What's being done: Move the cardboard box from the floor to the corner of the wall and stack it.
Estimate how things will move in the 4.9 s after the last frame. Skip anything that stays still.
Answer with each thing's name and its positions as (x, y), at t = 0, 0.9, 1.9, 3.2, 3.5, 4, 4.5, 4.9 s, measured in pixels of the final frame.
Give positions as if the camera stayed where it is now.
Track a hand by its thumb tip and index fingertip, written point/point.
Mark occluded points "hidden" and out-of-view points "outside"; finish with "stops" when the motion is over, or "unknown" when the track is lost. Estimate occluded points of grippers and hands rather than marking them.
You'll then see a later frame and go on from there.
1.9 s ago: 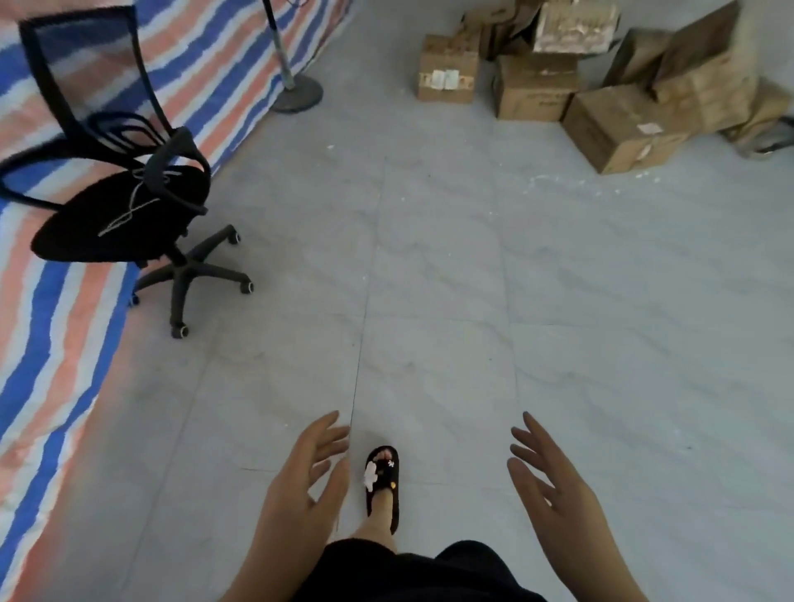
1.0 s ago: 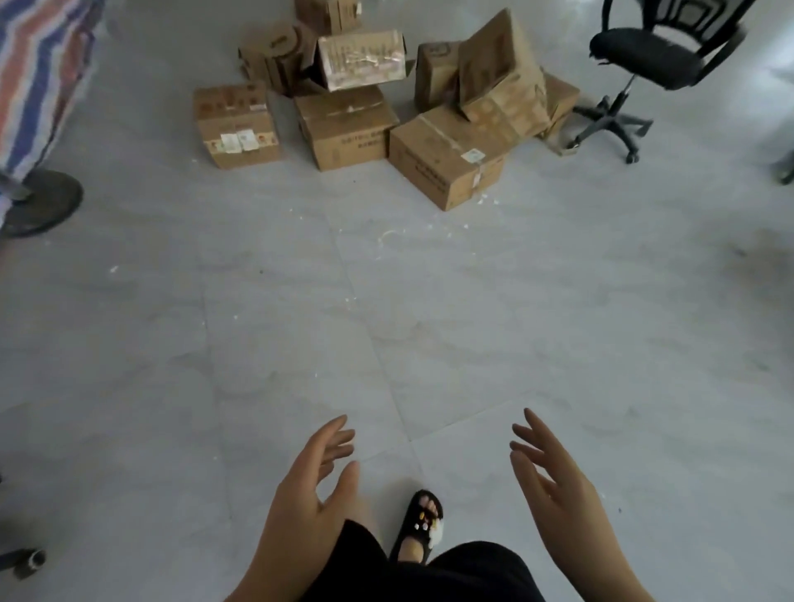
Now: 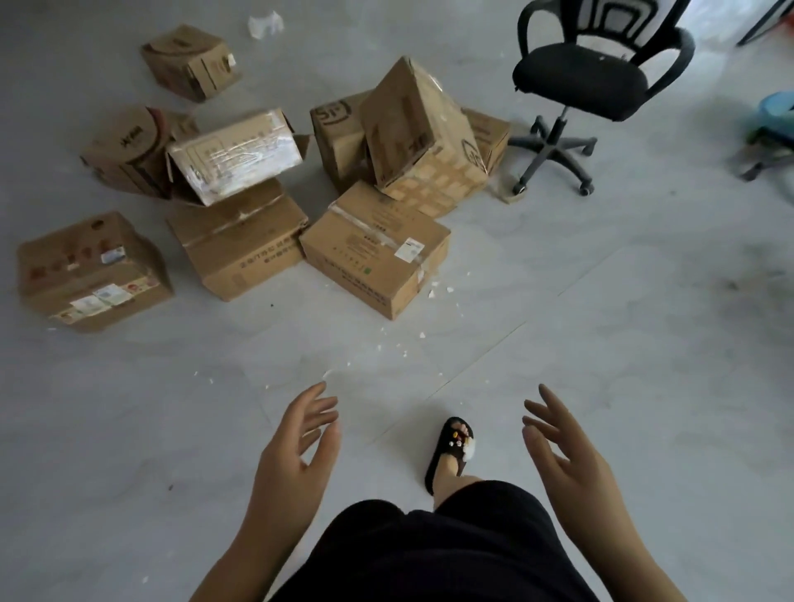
taped cardboard box with white label and green marks: (375, 248) (375, 248) (377, 239) (485, 225) (652, 337) outside hidden hidden
left hand: (338, 424)/(336, 390) (404, 121)/(395, 106) (383, 282)/(381, 292) (632, 251)/(626, 266) outside outside outside unknown
right hand: (525, 433)/(536, 385) (510, 104)/(506, 88) (435, 223)/(438, 226) (438, 125)/(425, 139) (529, 234)/(513, 254) outside unknown

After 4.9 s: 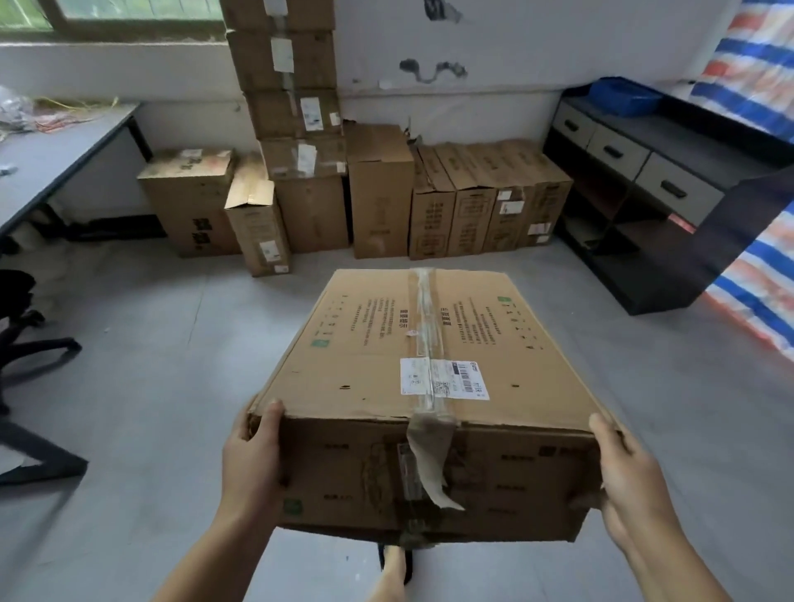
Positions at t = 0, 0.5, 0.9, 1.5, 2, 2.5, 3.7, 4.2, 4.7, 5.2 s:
taped cardboard box with white label and green marks: (427, 391) (460, 236) (494, 180) (478, 136) (464, 123) (447, 142) (438, 151) (438, 151) (438, 151) hidden
left hand: (271, 399)/(271, 392) (371, 208)/(370, 209) (433, 152)/(431, 153) (435, 108)/(429, 113) (431, 99)/(426, 105) (422, 139)/(417, 148) (453, 80)/(454, 73) (456, 93)/(461, 89) (472, 114)/(483, 106) (446, 158)/(454, 149)
right hand: (592, 411)/(587, 410) (567, 232)/(565, 237) (577, 159)/(576, 169) (539, 108)/(539, 112) (513, 97)/(515, 101) (492, 128)/(494, 130) (487, 74)/(487, 76) (483, 88)/(495, 94) (472, 136)/(489, 127) (388, 190)/(393, 189)

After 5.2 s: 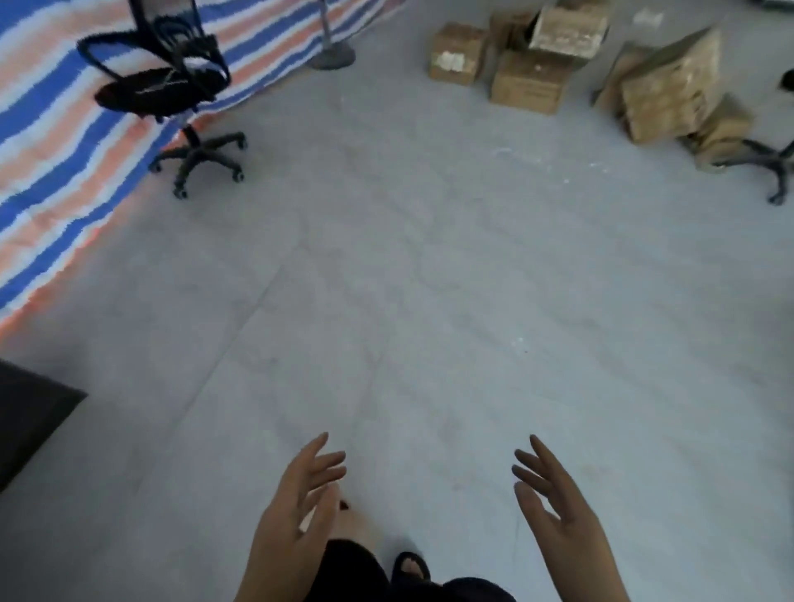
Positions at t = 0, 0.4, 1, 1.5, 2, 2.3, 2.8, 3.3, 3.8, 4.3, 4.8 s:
large SF Express box with open flaps: (671, 87) (671, 87) (671, 87) (671, 87) (671, 87) (671, 87) (671, 87) (671, 87) (671, 87) (676, 81) (731, 27)
left hand: (337, 490)/(341, 441) (439, 286)/(459, 249) (573, 158)/(595, 128) (678, 97)/(702, 69) (700, 32)/(714, 15) (706, 20)/(719, 4) outside outside (634, 59)/(628, 63) (637, 70)/(640, 76) outside
right hand: (512, 491)/(524, 441) (570, 351)/(595, 303) (666, 217)/(690, 179) (756, 143)/(787, 98) (773, 60)/(787, 39) (781, 37)/(792, 20) outside outside (689, 47)/(698, 43) (695, 43)/(706, 47) outside

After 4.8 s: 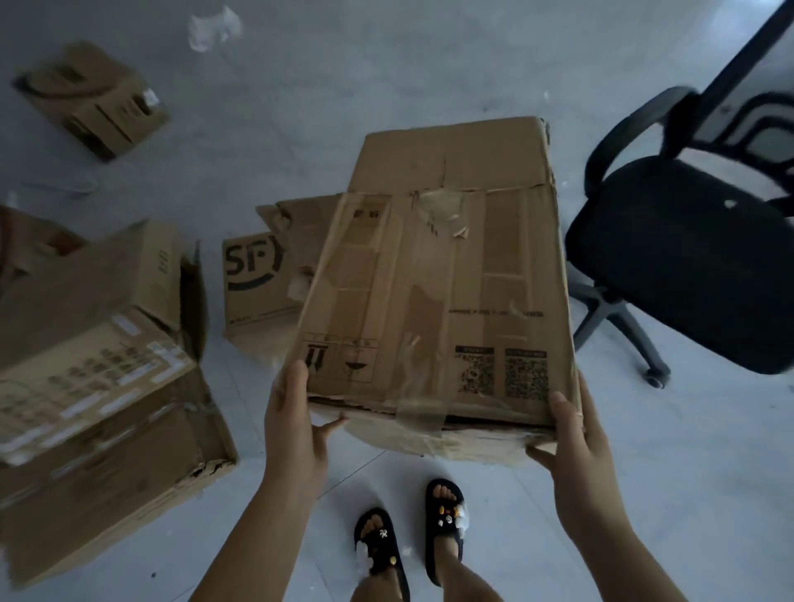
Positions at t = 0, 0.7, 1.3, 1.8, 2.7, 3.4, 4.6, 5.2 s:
large SF Express box with open flaps: (437, 298) outside hidden hidden hidden hidden hidden hidden
left hand: (299, 361)/(303, 347) outside unknown

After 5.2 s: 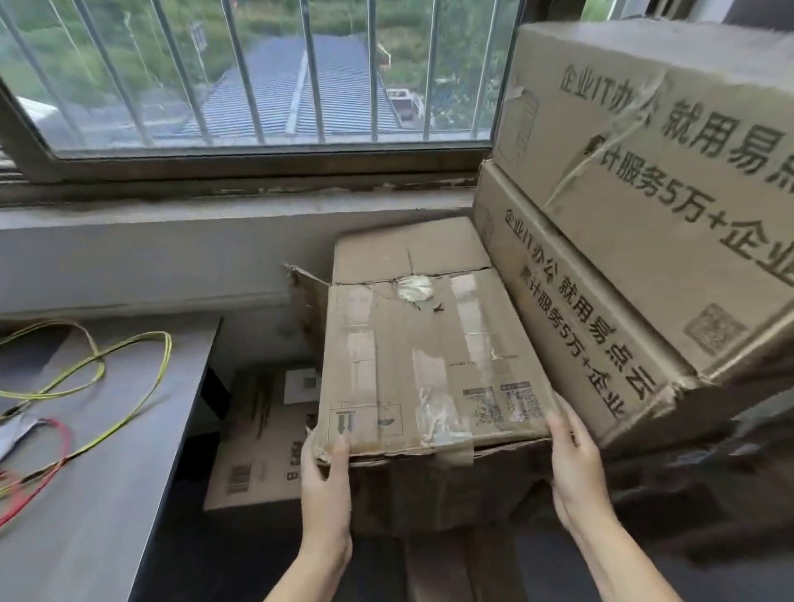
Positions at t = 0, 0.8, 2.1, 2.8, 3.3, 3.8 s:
large SF Express box with open flaps: (428, 372) (447, 399) (477, 491) hidden hidden hidden
left hand: (338, 435)/(322, 418) (373, 453)/(351, 431) outside unknown
right hand: (546, 407)/(544, 388) (550, 478)/(558, 423) outside unknown

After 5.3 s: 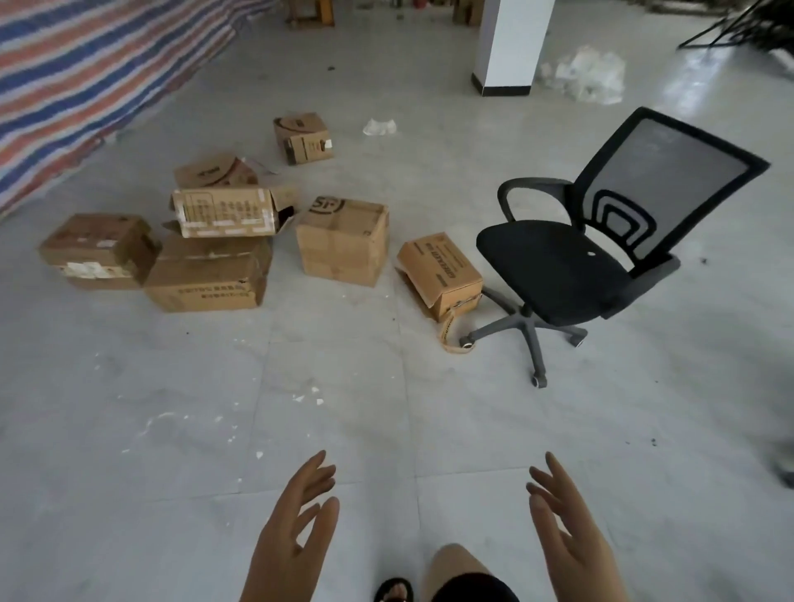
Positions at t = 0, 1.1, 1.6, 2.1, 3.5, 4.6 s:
small GREENER cardboard box: (439, 276) (439, 276) (441, 272) (436, 276) (276, 282) outside
left hand: (340, 506)/(337, 459) (400, 207)/(401, 187) (433, 271)/(426, 272) (427, 272)/(421, 273) (315, 250)/(297, 258) unknown
right hand: (528, 500)/(539, 453) (463, 214)/(468, 212) (465, 265)/(472, 264) (461, 271)/(465, 274) (332, 182)/(324, 187) outside

